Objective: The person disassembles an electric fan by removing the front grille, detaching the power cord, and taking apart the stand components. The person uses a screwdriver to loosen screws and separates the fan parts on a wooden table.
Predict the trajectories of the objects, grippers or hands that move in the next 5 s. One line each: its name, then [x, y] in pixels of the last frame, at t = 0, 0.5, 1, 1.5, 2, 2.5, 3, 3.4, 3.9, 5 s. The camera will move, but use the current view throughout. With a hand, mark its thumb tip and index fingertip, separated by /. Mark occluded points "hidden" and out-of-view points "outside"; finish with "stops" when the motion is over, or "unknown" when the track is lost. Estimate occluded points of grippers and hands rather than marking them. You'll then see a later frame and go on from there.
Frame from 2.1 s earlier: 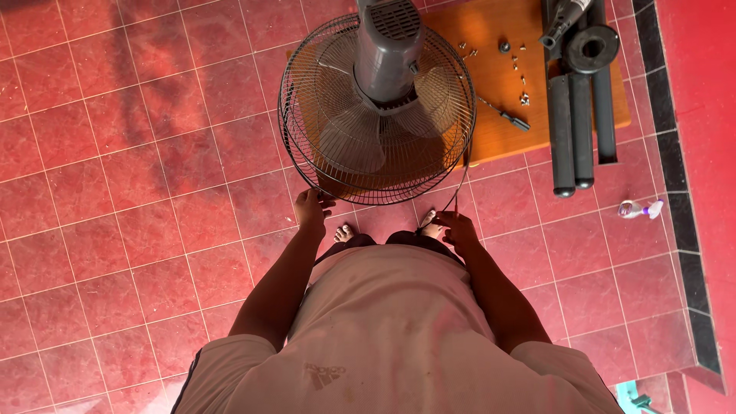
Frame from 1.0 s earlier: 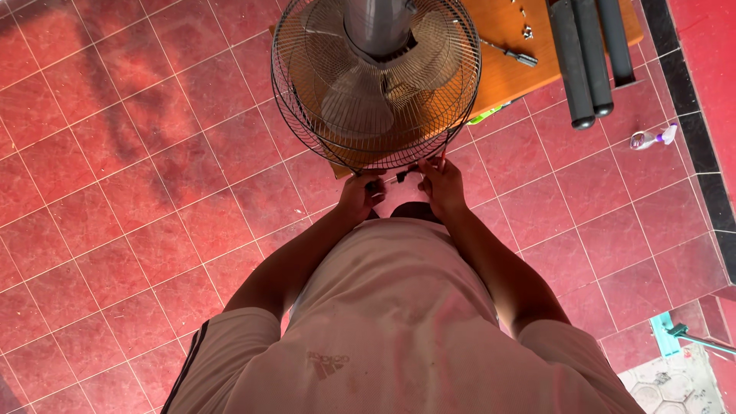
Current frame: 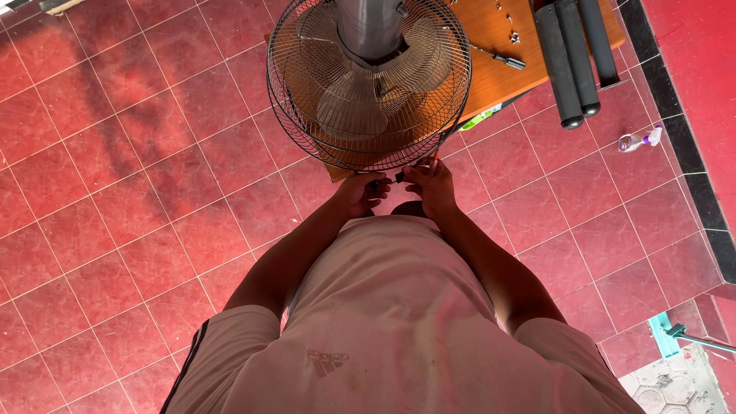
black flexible grille rim band: [461, 117] [459, 111] [458, 112] [460, 112] [455, 124] [453, 125] [454, 125] [454, 125] [498, 80] [480, 71]
red-handled screwdriver: [435, 160] [430, 163] [428, 165] [428, 167] [431, 171] [435, 174] [434, 177] [453, 166] [496, 120] [500, 99]
left hand: [381, 174]/[387, 181] [381, 178]/[383, 180] [386, 182]/[386, 185] [392, 183]/[392, 185] [395, 186]/[397, 188] [400, 184]/[401, 187] [406, 180]/[407, 185] [406, 181]/[404, 181] [439, 172]/[431, 162] [482, 137]/[470, 132]
right hand: [408, 168]/[419, 163] [405, 170]/[414, 165] [404, 170]/[414, 166] [405, 169]/[415, 171] [411, 178]/[414, 179] [415, 179]/[417, 182] [419, 186]/[417, 188] [437, 174]/[436, 177] [478, 127]/[476, 125] [487, 111]/[495, 93]

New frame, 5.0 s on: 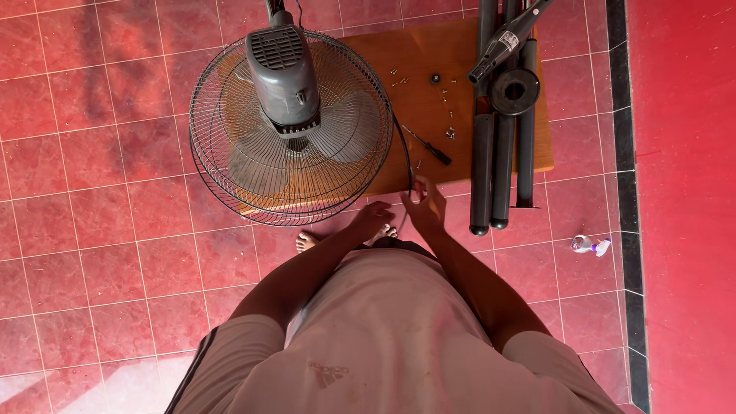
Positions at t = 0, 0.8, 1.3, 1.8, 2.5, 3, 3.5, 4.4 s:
black flexible grille rim band: [407, 155] [409, 143] [408, 142] [412, 127] [410, 124] [408, 114] [403, 121] [477, 114]
red-handled screwdriver: [417, 187] [422, 166] [429, 166] [447, 162] [446, 163] [431, 173] [412, 212] [475, 161]
left hand: [399, 214]/[394, 204] [378, 213]/[379, 203] [358, 189]/[382, 197] [343, 197]/[358, 193] [319, 202]/[343, 199] [345, 203]/[361, 207] [405, 165]/[410, 154] [412, 228]/[414, 222]
right hand: [402, 195]/[416, 180] [410, 166]/[419, 168] [411, 173]/[426, 173] [428, 166]/[441, 172] [432, 171]/[449, 179] [412, 169]/[429, 183] [397, 209]/[406, 207] [449, 165]/[460, 159]

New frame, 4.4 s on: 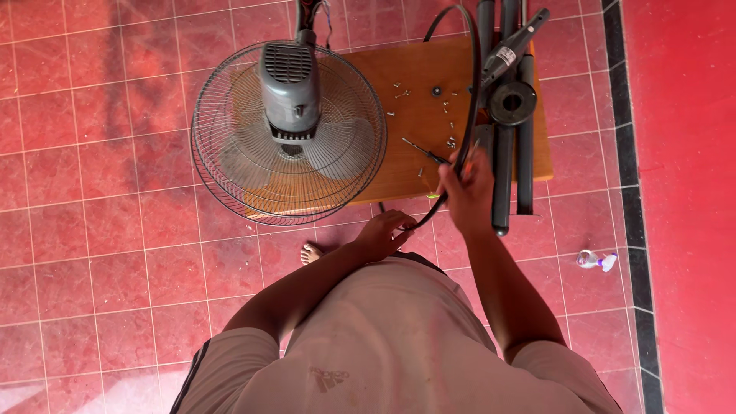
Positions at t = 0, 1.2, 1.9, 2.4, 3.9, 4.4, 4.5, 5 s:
black flexible grille rim band: [471, 121] [418, 375] outside outside [593, 157] [607, 154] [596, 153] [547, 129]
red-handled screwdriver: [469, 164] outside outside outside [603, 119] [612, 93] [603, 95] [550, 114]
left hand: [412, 233]/[413, 227] [363, 333]/[368, 312] [372, 344]/[380, 328] [430, 283]/[434, 270] [489, 192]/[479, 189] [533, 233]/[519, 235] [532, 235]/[516, 237] [532, 227]/[514, 229]
right hand: [445, 168]/[455, 162] outside outside outside/[579, 413] [585, 131]/[578, 123] [595, 104]/[584, 104] [585, 105]/[575, 108] [535, 127]/[539, 131]

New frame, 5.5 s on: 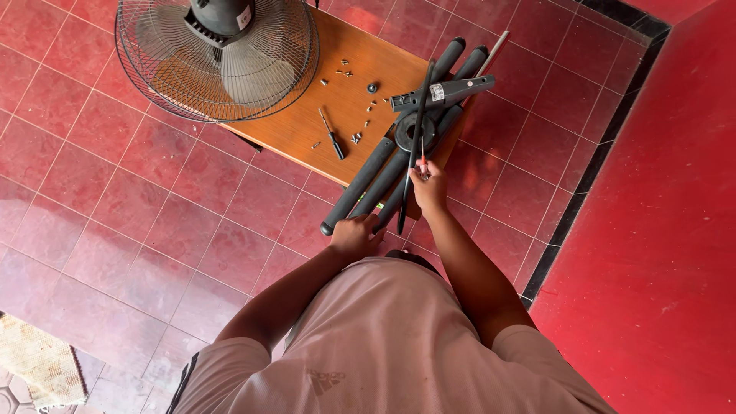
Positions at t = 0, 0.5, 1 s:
red-handled screwdriver: [423, 163] [433, 176] [381, 228]
right hand: [409, 169]/[413, 165] [426, 180]/[425, 179] [384, 235]/[379, 233]

